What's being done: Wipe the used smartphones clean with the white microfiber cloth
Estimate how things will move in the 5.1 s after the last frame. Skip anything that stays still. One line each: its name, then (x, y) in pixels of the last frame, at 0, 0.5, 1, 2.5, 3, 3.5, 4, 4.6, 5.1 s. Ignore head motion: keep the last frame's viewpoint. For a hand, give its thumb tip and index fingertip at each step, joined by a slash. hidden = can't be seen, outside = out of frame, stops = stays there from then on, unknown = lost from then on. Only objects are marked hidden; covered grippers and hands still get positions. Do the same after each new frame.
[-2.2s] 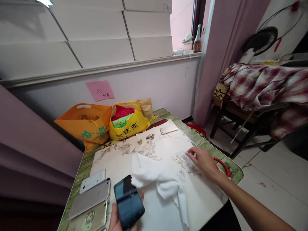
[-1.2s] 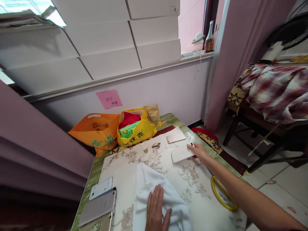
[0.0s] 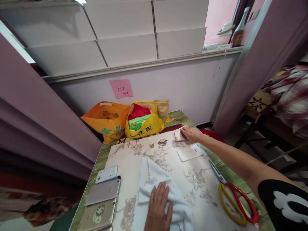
white microfiber cloth: (160, 191) (160, 191) (160, 191) outside (158, 227) outside outside outside outside
rose-gold smartphone: (181, 135) (188, 152) (185, 143) (187, 148) stops
gold smartphone with ring holder and white front: (98, 215) (98, 215) (98, 215) (98, 215) (98, 215) (102, 223) (99, 225) (97, 227) (88, 229)
left hand: (166, 204)/(169, 189) (167, 204)/(170, 188) (167, 205)/(170, 189) outside outside outside/(105, 212) outside/(100, 225) outside outside
right hand: (188, 142)/(180, 132) (195, 160)/(184, 146) (188, 149)/(181, 141) (156, 209)/(158, 209) (156, 212)/(156, 211) stops

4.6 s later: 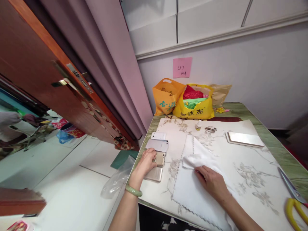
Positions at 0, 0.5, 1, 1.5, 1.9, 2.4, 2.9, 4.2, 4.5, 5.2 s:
white microfiber cloth: (199, 182) (198, 179) (199, 183) (213, 181) (209, 175) (203, 192) stops
gold smartphone with ring holder and white front: (156, 158) (158, 153) (182, 165) (193, 147) (189, 147) (194, 153) (197, 152) (197, 155) (197, 155) (194, 154)
small spray bottle: (198, 126) (198, 126) (198, 126) (198, 126) (198, 126) (200, 126) (215, 149) (207, 154) (207, 155) (205, 165)
left hand: (155, 164)/(155, 161) (158, 159)/(153, 158) (185, 154)/(182, 159) (193, 144)/(197, 142) (190, 142)/(194, 142) (191, 145)/(197, 148) (195, 146)/(201, 149) (195, 148)/(197, 151) (196, 148)/(197, 151) unknown
right hand: (198, 172)/(197, 172) (199, 171)/(197, 171) (195, 168)/(193, 161) (205, 132)/(204, 132) (196, 132)/(196, 134) (196, 124)/(198, 122) (220, 145)/(211, 135) (206, 155)/(204, 145) (206, 154)/(204, 144) (205, 168)/(202, 156)

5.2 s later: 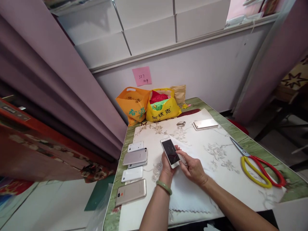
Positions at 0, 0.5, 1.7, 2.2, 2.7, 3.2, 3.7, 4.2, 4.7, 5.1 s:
gold smartphone with ring holder and white front: (171, 153) (170, 153) (177, 155) (172, 153) (173, 152) (172, 152) (175, 155) (178, 156) (175, 155) (177, 157)
small spray bottle: (183, 159) (183, 160) (187, 156) (186, 155) (184, 158) (184, 160) (188, 154) (190, 151) (185, 163) (163, 127)
right hand: (182, 162)/(178, 152) (183, 163)/(178, 152) (185, 159)/(183, 148) (184, 158)/(182, 146) (183, 161)/(180, 150) (184, 165)/(178, 153) (186, 155)/(183, 148) (188, 153)/(187, 144) (182, 165)/(178, 156) (162, 129)/(162, 125)

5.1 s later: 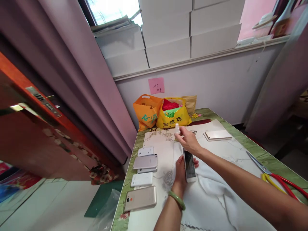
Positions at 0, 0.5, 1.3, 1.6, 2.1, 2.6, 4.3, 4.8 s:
white microfiber cloth: (207, 191) (207, 191) (207, 191) (207, 191) (201, 191) (208, 184) (202, 194) (205, 191)
gold smartphone with ring holder and white front: (190, 164) (188, 165) (188, 163) (189, 162) (173, 160) (178, 160) (183, 161) (185, 162)
left hand: (186, 155)/(190, 157) (184, 155)/(188, 158) (187, 155)/(189, 154) (188, 154)/(190, 153) (171, 157)/(173, 151) (175, 156)/(177, 150) (181, 155)/(184, 155) (181, 155)/(186, 155)
right hand: (176, 134)/(176, 130) (176, 135)/(177, 133) (211, 143)/(203, 129) (229, 147)/(213, 131) (194, 168)/(192, 165) (204, 145)/(203, 150) (193, 175)/(189, 176) (192, 148)/(191, 147)

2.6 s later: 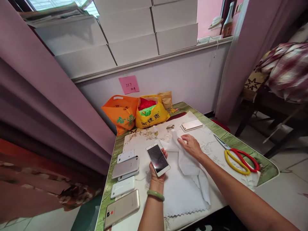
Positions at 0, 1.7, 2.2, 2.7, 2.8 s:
white microfiber cloth: (185, 175) (181, 186) (182, 183) stops
gold smartphone with ring holder and white front: (158, 158) (163, 159) stops
left hand: (154, 156)/(157, 149) (160, 153)/(163, 153) (160, 153)/(165, 152) (158, 153)/(161, 151) (158, 153)/(162, 150)
right hand: (179, 139)/(180, 143) (171, 170)/(168, 172) (169, 144)/(169, 144) (167, 157)/(163, 155) (168, 158)/(164, 156)

